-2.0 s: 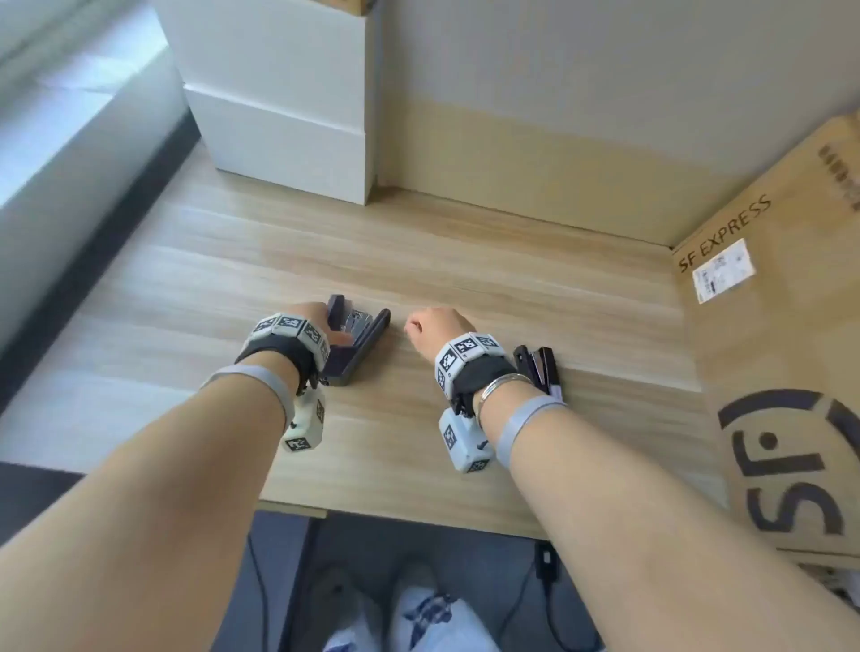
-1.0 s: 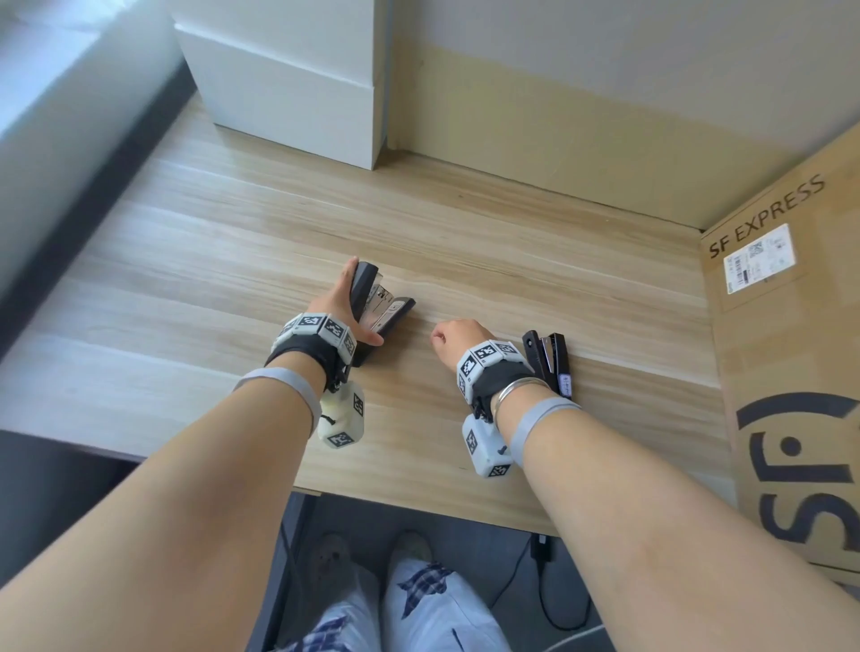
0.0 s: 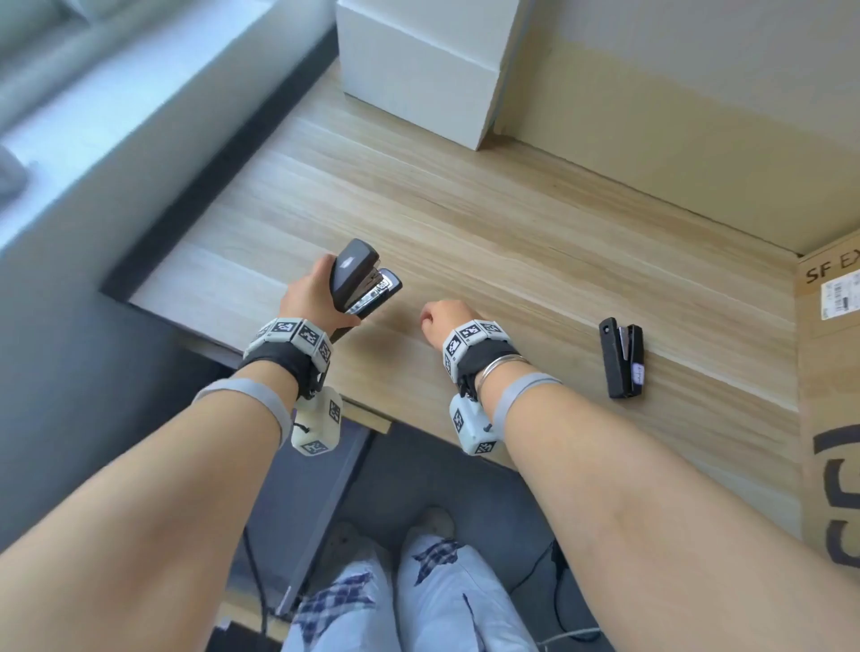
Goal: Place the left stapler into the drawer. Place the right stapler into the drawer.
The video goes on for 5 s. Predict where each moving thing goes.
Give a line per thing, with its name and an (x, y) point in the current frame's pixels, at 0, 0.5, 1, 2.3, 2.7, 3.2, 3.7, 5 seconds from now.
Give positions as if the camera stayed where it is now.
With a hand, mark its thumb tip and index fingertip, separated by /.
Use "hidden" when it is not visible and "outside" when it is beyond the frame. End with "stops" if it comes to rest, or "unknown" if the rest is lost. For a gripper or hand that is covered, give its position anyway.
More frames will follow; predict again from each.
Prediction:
large dark gray stapler: (360, 284) (194, 373) (221, 424) (238, 426) hidden hidden hidden hidden
slim black stapler: (622, 358) (622, 358) (622, 358) (622, 358) (622, 358) (622, 358) (613, 346) (441, 346)
left hand: (359, 319)/(336, 272) (203, 414)/(162, 376) (209, 450)/(196, 437) (233, 439)/(219, 415) (262, 367)/(260, 361) (406, 332)/(398, 322) (432, 318)/(420, 308) (326, 342)/(327, 336)
right hand: (430, 317)/(421, 321) (337, 330)/(334, 321) (323, 332)/(321, 303) (321, 336)/(321, 306) (367, 339)/(368, 316) (586, 342)/(587, 321) (610, 344)/(637, 344) (419, 341)/(452, 315)

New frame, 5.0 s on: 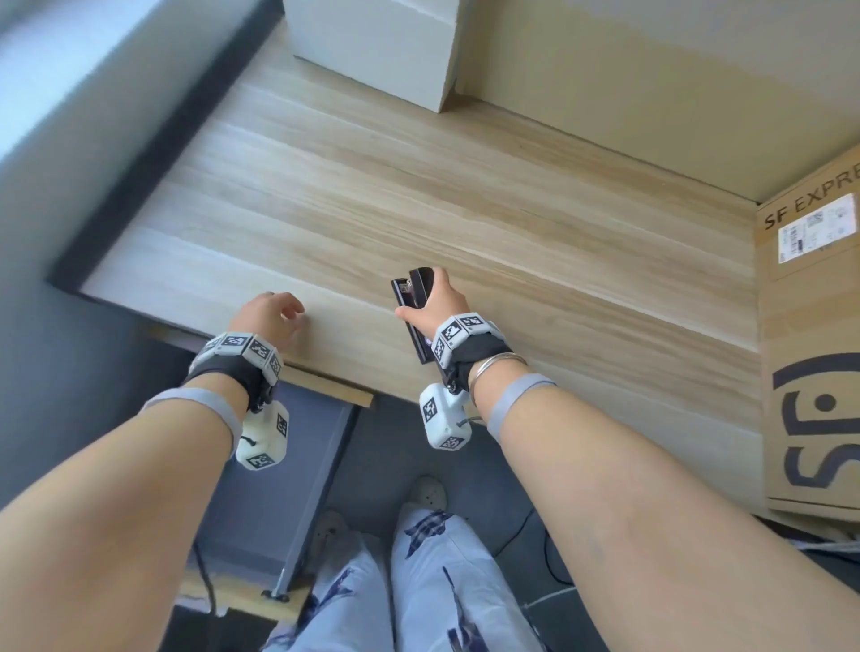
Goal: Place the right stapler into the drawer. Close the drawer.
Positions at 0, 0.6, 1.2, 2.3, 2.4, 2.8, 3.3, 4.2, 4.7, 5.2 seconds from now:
large dark gray stapler: hidden (214, 428) (214, 428) (214, 428) (214, 428) (214, 428) (214, 428) (237, 372) hidden hidden
slim black stapler: (415, 312) (233, 405) (263, 447) (244, 468) (244, 468) (244, 468) (244, 468) (278, 393) hidden hidden
gray drawer with wooden front: (273, 484) (273, 484) (273, 484) (273, 484) (273, 484) (273, 484) (253, 467) (272, 428) (281, 400) (289, 377)
left hand: (298, 319)/(298, 313) (173, 410)/(186, 403) (184, 450)/(202, 441) (157, 472)/(176, 461) (151, 481)/(165, 471) (120, 538)/(112, 525) (136, 584)/(134, 572) (181, 462)/(167, 459) (211, 405)/(207, 402) (237, 379)/(239, 373)
right hand: (393, 310)/(425, 281) (234, 421)/(261, 386) (264, 444)/(288, 431) (266, 423)/(275, 427) (251, 409)/(258, 415) (261, 329)/(272, 341) (292, 325)/(301, 333) (325, 294)/(327, 309) (322, 291)/(323, 309) (324, 287)/(326, 306)

